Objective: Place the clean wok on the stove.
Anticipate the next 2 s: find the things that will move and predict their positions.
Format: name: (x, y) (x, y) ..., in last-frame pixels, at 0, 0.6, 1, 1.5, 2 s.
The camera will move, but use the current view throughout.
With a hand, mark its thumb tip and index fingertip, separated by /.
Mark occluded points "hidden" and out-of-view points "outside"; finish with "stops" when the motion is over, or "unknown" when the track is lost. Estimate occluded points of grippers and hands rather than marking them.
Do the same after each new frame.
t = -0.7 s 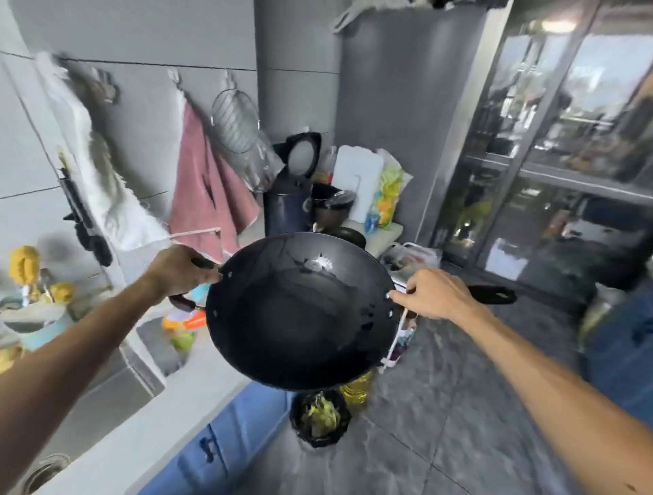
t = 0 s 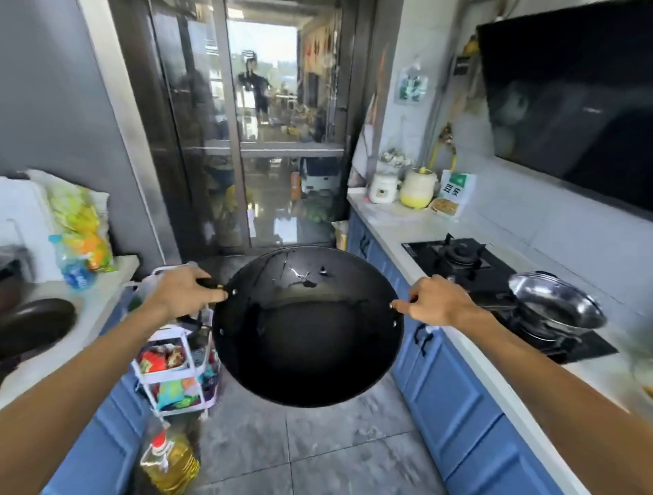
black wok: (308, 326) (459, 316) (575, 379) (613, 450) (605, 447)
left hand: (228, 302)/(213, 301) (419, 263)/(410, 259) (531, 312)/(524, 300) (566, 375)/(557, 367) (562, 377)/(552, 367)
right hand: (392, 302)/(428, 316) (552, 350)/(574, 382) outside outside outside

